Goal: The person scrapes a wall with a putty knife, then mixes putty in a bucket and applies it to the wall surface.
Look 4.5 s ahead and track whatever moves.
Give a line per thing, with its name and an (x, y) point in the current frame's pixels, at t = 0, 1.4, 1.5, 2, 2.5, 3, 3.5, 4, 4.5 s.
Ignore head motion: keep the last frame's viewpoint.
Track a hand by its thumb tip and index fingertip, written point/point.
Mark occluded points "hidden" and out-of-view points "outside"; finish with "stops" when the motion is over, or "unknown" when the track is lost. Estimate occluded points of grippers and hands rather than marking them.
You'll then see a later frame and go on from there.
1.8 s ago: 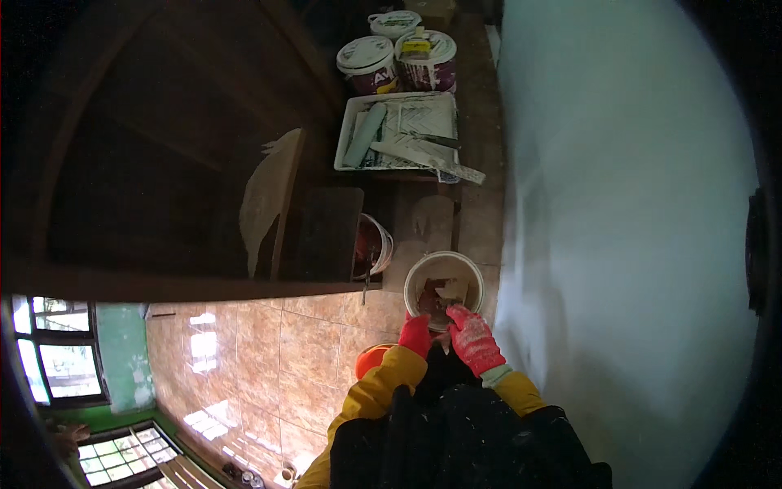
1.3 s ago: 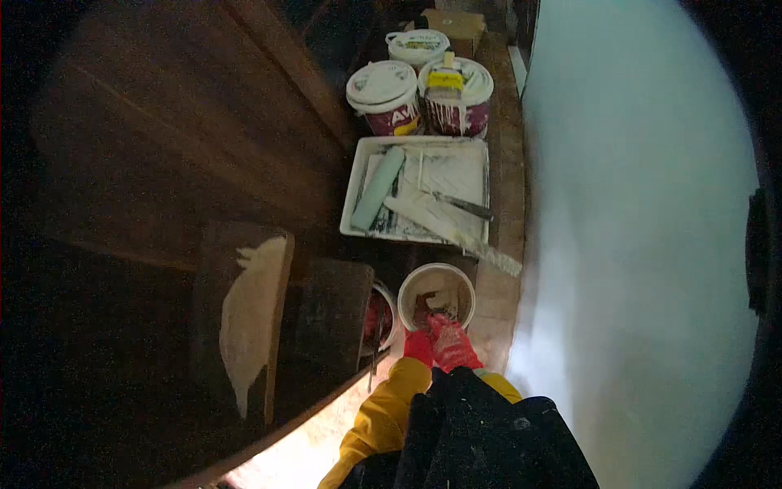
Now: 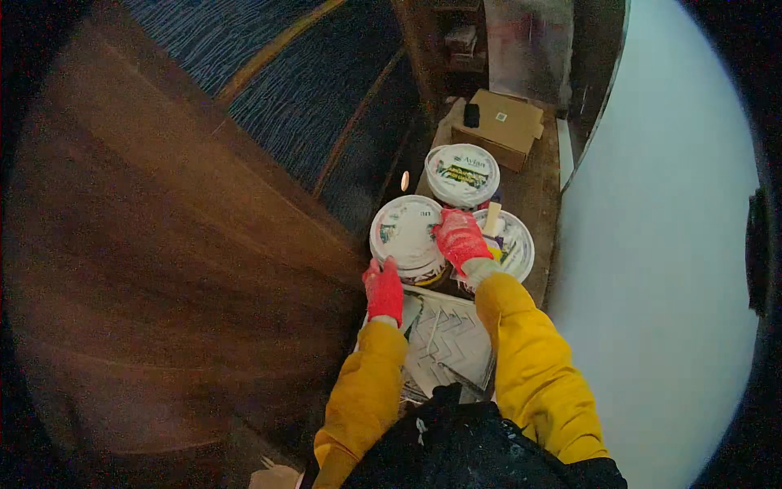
white paint-smeared lid: (408, 231) (392, 316) (392, 317) (397, 266) (409, 231) (417, 229) stops
white printed bucket lid: (505, 246) (505, 246) (505, 246) (505, 246) (505, 246) (494, 255) (486, 251) (490, 250) (475, 268)
paintbrush in yellow packaging: (491, 237) (491, 237) (491, 237) (491, 237) (491, 237) (491, 237) (491, 237) (484, 246) (472, 260)
left hand: (386, 260)/(373, 261) (381, 360)/(371, 347) (377, 359)/(371, 348) (380, 310)/(374, 301) (383, 267)/(375, 261) (399, 281)/(389, 284) (461, 277)/(446, 259) (459, 264)/(451, 260) (440, 298)/(420, 276)
right hand: (435, 228)/(444, 220) (418, 357)/(424, 318) (416, 357)/(422, 319) (413, 300)/(426, 263) (429, 265)/(444, 235) (524, 245)/(538, 236) (524, 233)/(529, 231) (527, 236)/(527, 233) (511, 277)/(519, 262)

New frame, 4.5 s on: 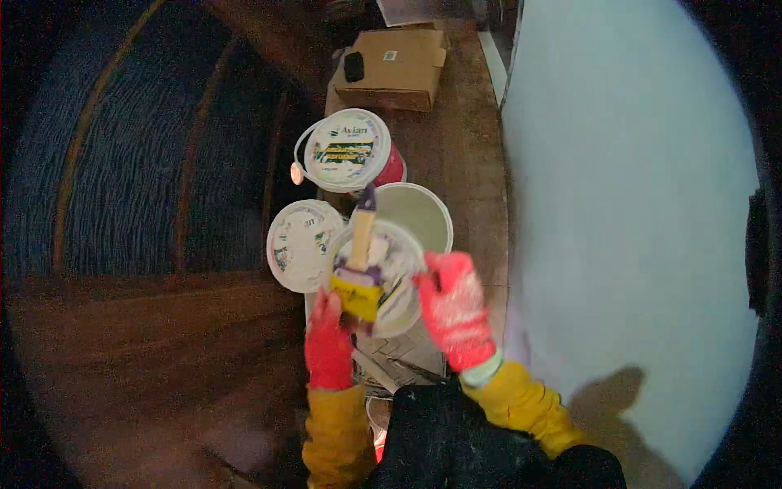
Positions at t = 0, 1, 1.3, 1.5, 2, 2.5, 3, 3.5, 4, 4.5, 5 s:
white printed bucket lid: (375, 278) (364, 339) (353, 308) (326, 280) (302, 255) (299, 277) stops
paintbrush in yellow packaging: (358, 279) (346, 341) (339, 311) (313, 280) (288, 248) (286, 276) stops
thin dark stirring stick: hidden hidden hidden hidden hidden hidden (377, 419) (377, 419) (375, 416) (373, 413) (376, 446)
left hand: (348, 314)/(324, 291) (324, 360)/(331, 346) (323, 335)/(318, 316) (304, 305)/(290, 288) (272, 277)/(260, 275) (320, 370)/(294, 354) (417, 461)/(413, 451) (386, 450)/(370, 440) (384, 435)/(375, 425) (381, 441)/(375, 432) (374, 482)/(376, 468)
right hand: (421, 282)/(431, 259) (406, 354)/(408, 327) (401, 315)/(401, 286) (369, 280)/(367, 251) (344, 258)/(346, 224) (376, 420)/(368, 393) (418, 455)/(418, 446) (408, 408)/(409, 406) (375, 433)/(377, 433) (374, 441)/(380, 435) (487, 455)/(480, 445)

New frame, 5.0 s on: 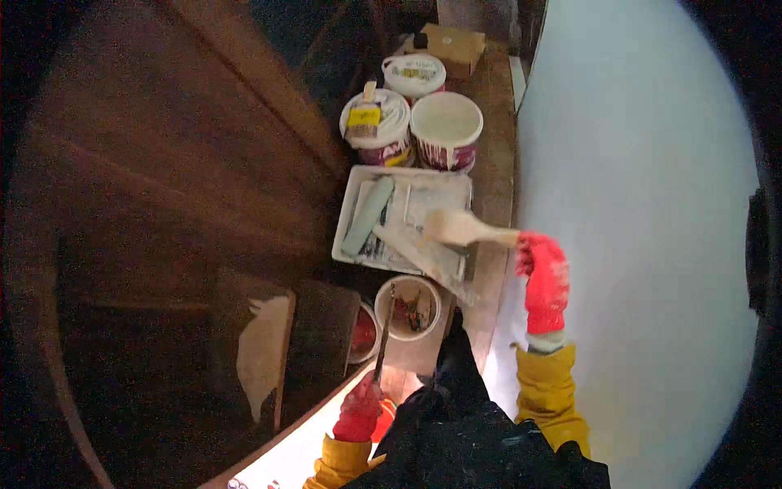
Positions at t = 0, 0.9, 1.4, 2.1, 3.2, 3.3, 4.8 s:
purple paint bucket with white drips: (446, 131) (446, 131) (446, 131) (446, 131) (446, 131) (446, 131) (519, 149)
thin dark stirring stick: (385, 334) (374, 283) (393, 357) (400, 334) (406, 317) (407, 317) (401, 313)
pale wooden-handled paintbrush: (470, 230) (463, 155) (423, 311) hidden hidden hidden hidden
left hand: (376, 386)/(376, 374) (388, 336)/(383, 324) (405, 400)/(403, 390) (405, 349)/(409, 354) (410, 326)/(397, 315) (408, 328)/(395, 317) (395, 312)/(389, 297)
right hand: (537, 240)/(527, 236) (524, 150)/(513, 152) (447, 308)/(447, 302) (417, 327)/(419, 324) (422, 321)/(421, 304) (426, 312)/(426, 295) (548, 186)/(557, 166)

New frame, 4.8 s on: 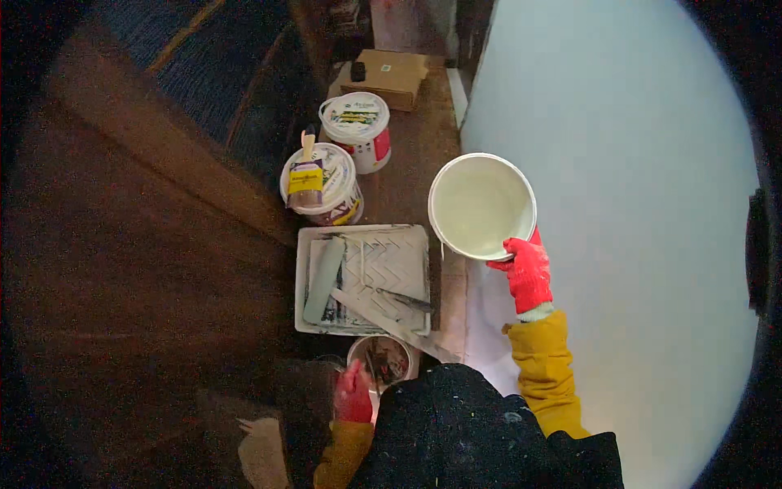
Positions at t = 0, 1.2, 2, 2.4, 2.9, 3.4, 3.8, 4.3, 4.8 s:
purple paint bucket with white drips: (481, 207) (456, 423) (433, 402) (425, 400) (422, 393) stops
left hand: (367, 378)/(359, 363) (431, 427)/(408, 412) (417, 413)/(407, 401) (416, 414)/(407, 403) (411, 420)/(403, 411) (411, 418)/(409, 411) (408, 416)/(408, 406) (405, 413)/(406, 396) (405, 409)/(408, 398)
right hand: (513, 243)/(520, 215) (482, 438)/(494, 407) (463, 406)/(472, 375) (447, 395)/(453, 365) (440, 387)/(447, 358) (438, 385)/(446, 357) (430, 385)/(439, 359) (429, 406)/(423, 380) (428, 403)/(423, 382)

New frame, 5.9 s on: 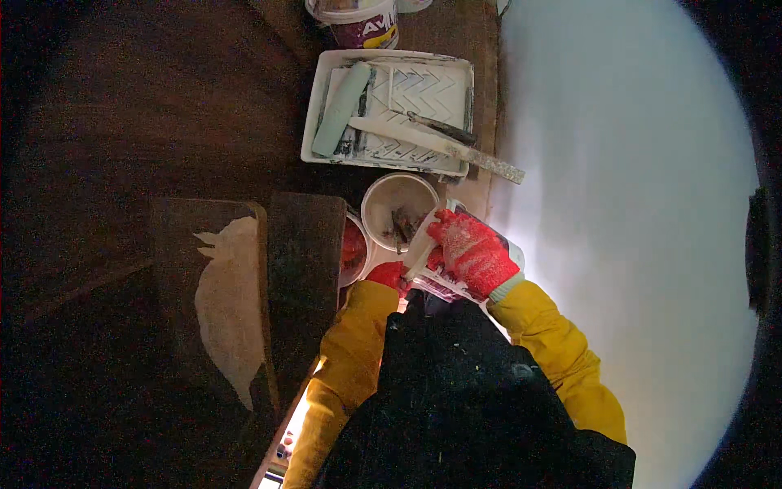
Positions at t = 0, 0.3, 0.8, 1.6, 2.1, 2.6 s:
purple paint bucket with white drips: (459, 254) (451, 245) (444, 224) (523, 286) (546, 30) (464, 8)
left hand: (408, 279)/(413, 276) (402, 273)/(406, 270) (399, 266)/(400, 261) (486, 304)/(470, 268) (499, 122)/(452, 101) (389, 246)/(377, 238)
right hand: (438, 249)/(435, 227) (415, 235)/(419, 227) (387, 225)/(392, 221) (560, 309)/(575, 289) (588, 69)/(581, 66) (487, 13)/(490, 18)

